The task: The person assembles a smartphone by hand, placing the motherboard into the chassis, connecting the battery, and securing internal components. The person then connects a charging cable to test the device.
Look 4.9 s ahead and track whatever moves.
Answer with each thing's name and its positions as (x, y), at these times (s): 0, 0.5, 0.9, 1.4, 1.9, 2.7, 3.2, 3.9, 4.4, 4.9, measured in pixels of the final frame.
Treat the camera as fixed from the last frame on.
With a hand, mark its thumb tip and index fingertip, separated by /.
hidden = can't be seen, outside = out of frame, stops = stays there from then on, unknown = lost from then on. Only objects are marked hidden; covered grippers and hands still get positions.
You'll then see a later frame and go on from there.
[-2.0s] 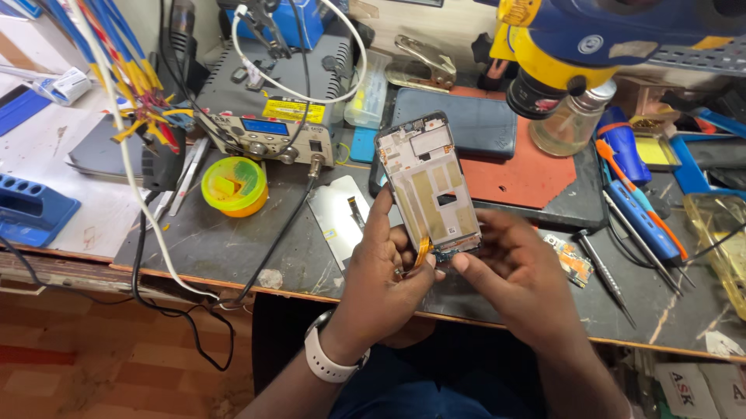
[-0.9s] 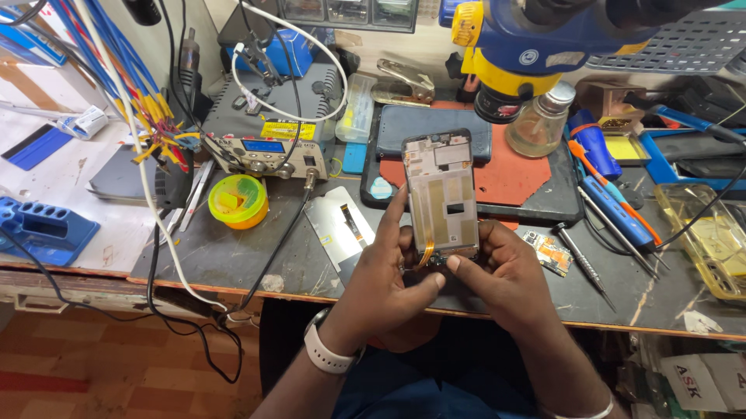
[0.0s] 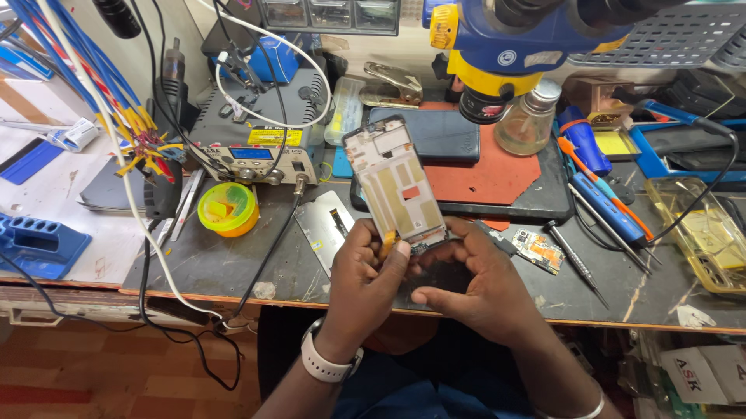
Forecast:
smartphone chassis with orange flex cable: (396, 186) (405, 192) (411, 200) (406, 200) (408, 200) (381, 197) (405, 202) (383, 201) (388, 199) (407, 200)
left hand: (405, 245)/(401, 238) (409, 248)/(403, 226) (416, 258)/(407, 221) (414, 255)/(399, 212) (418, 261)/(400, 209) (394, 250)/(373, 206) (407, 262)/(389, 215) (391, 260)/(372, 214) (396, 258)/(379, 212) (408, 256)/(391, 208)
right hand: (419, 297)/(430, 225) (456, 250)/(456, 244) (461, 249)/(456, 240) (463, 253)/(459, 244) (453, 260)/(460, 251) (433, 266)/(442, 246) (434, 265)/(439, 253) (709, 289)/(732, 286) outside outside

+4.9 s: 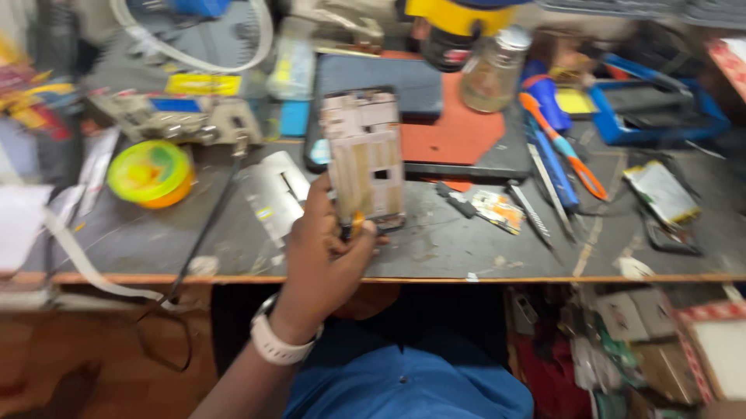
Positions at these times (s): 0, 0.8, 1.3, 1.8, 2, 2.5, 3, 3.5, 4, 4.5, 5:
smartphone chassis with orange flex cable: (365, 161) (375, 147) (374, 148) (352, 157) (355, 159) (366, 163) (365, 164) (361, 162) (363, 163) (356, 162) (353, 163)
right hand: (676, 289)/(703, 278) (621, 285)/(649, 264) (538, 299)/(546, 264) (392, 231)/(390, 203) (398, 230)/(405, 208) (402, 222)/(413, 191) (399, 216)/(408, 188) (394, 223)/(407, 184) (394, 218)/(405, 183) (409, 212)/(411, 185) (408, 219)/(420, 184)

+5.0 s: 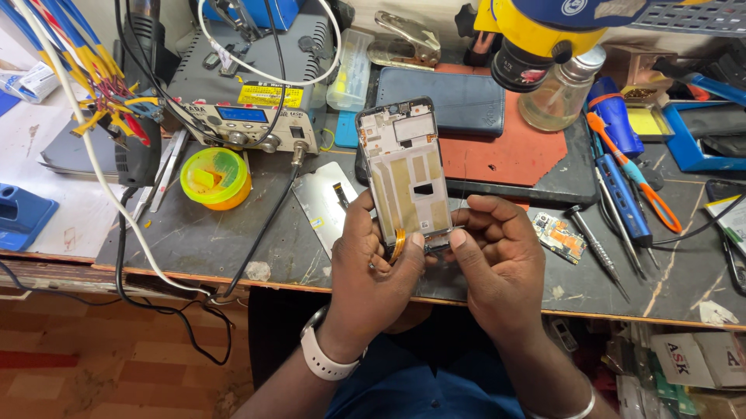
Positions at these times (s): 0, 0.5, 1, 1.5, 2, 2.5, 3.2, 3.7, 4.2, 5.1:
smartphone chassis with orange flex cable: (404, 177) (410, 180) (400, 179) (406, 181) (406, 181) (406, 180) (408, 181) (409, 181) (411, 183) (434, 199)
left hand: (417, 235)/(393, 186) (420, 240)/(393, 192) (420, 242)/(390, 191) (424, 242)/(391, 193) (424, 242)/(392, 192) (424, 241)/(391, 190) (425, 240)/(393, 191) (425, 242)/(391, 192) (427, 243)/(393, 189) (434, 258)/(417, 198)
right hand: (457, 237)/(470, 202) (454, 237)/(471, 200) (463, 241)/(472, 205) (460, 236)/(471, 209) (454, 239)/(471, 205) (451, 242)/(486, 204) (450, 245)/(501, 197) (450, 247)/(499, 200) (455, 244)/(477, 188) (475, 229)/(457, 226)

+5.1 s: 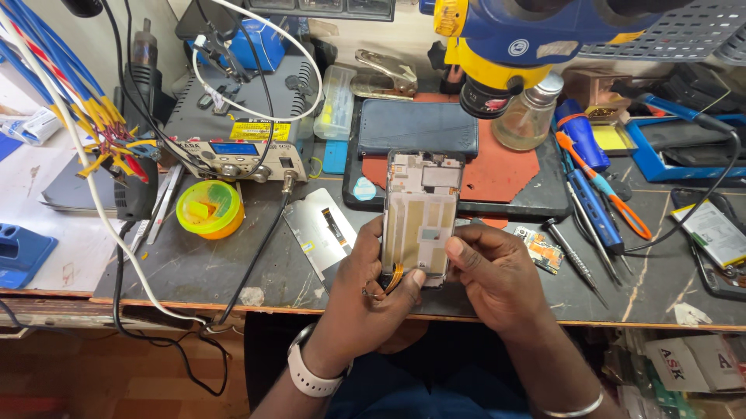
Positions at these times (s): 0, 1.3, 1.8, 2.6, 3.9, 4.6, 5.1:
smartphone chassis with orange flex cable: (420, 219) (411, 211) (410, 210) (410, 212) (402, 209) (435, 232) (396, 211)
left hand: (421, 275)/(402, 218) (416, 264)/(400, 206) (416, 263)/(397, 206) (422, 269)/(396, 209) (416, 264)/(389, 210) (422, 294)/(408, 227) (409, 269)/(386, 214)
right hand: (460, 245)/(444, 243) (443, 261)/(424, 239) (444, 260)/(423, 238) (441, 263)/(424, 239) (439, 266)/(440, 244) (474, 245)/(446, 263) (502, 235)/(455, 238)

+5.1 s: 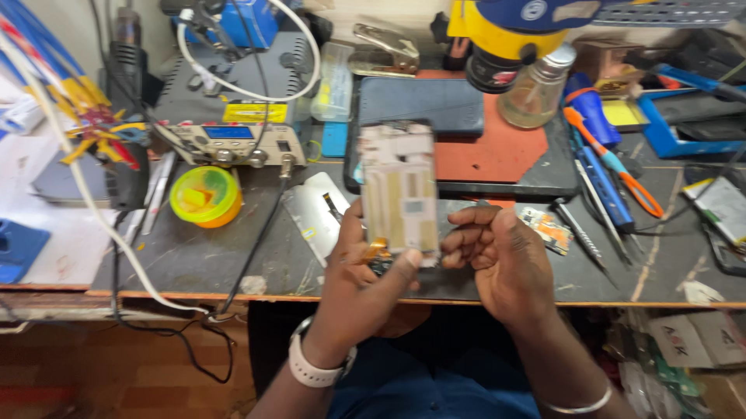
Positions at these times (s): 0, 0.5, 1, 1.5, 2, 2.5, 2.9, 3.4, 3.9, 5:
smartphone chassis with orange flex cable: (399, 194) (392, 192) (396, 199) (403, 196) (392, 198) (394, 191) (380, 182) (391, 179) (401, 174) (389, 168)
phone motherboard with orange patch: (545, 229) (541, 229) (538, 228) (551, 217) (499, 251) (475, 239) stops
silver precision screwdriver: (585, 240) (585, 240) (585, 240) (574, 238) (563, 236) (553, 234) (513, 148) (531, 146) (531, 146) (512, 251)
black plastic speaker module: (496, 214) (496, 214) (496, 214) (496, 214) (496, 214) (496, 214) (496, 214) (498, 208) (443, 249) (422, 226)
left hand: (413, 254)/(388, 197) (403, 243)/(377, 189) (402, 247)/(377, 188) (408, 242)/(391, 185) (380, 242)/(376, 178) (396, 249)/(370, 179) (391, 235)/(367, 177) (404, 236)/(373, 176) (403, 242)/(375, 168) (400, 239)/(373, 177)
right hand: (509, 217)/(459, 221) (522, 219)/(528, 204) (547, 257)/(561, 226) (564, 236)/(579, 226) (524, 249)/(516, 241) (558, 250)/(571, 233) (527, 157)/(526, 152) (509, 230)/(507, 208) (468, 247)/(463, 228) (507, 240)/(523, 237)

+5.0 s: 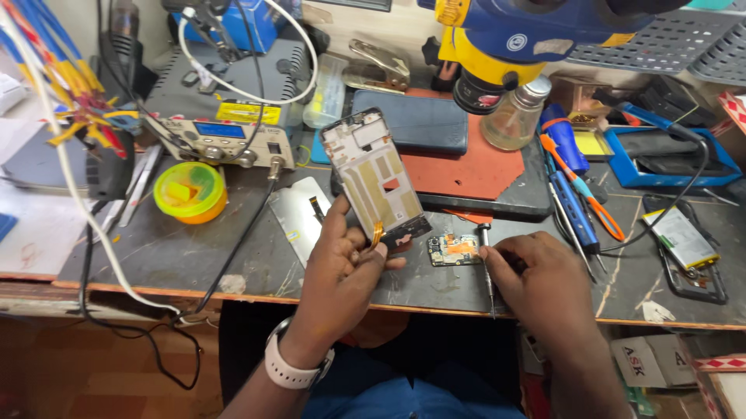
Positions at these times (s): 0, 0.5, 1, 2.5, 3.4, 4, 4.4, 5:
smartphone chassis with orange flex cable: (375, 178) (377, 182) (375, 182) (373, 181) (412, 198) (409, 196) (401, 193) (383, 183)
silver precision screwdriver: (487, 265) (548, 234) (722, 117) (598, 156) stops
black plastic speaker module: (404, 234) (408, 237) (407, 237) (405, 237) (420, 262) (416, 262) (413, 258) (454, 230)
left hand: (382, 248)/(359, 186) (381, 252)/(358, 188) (380, 256)/(359, 189) (376, 255)/(358, 189) (390, 265)/(389, 199) (388, 266)/(389, 195) (388, 253)/(389, 195) (376, 236)/(373, 191)
right hand: (483, 255)/(498, 253) (547, 214)/(569, 208) outside/(730, 131) (591, 183)/(621, 158) (441, 260)/(428, 239) (435, 262)/(435, 229) (430, 269)/(438, 248) (476, 253)/(472, 222)

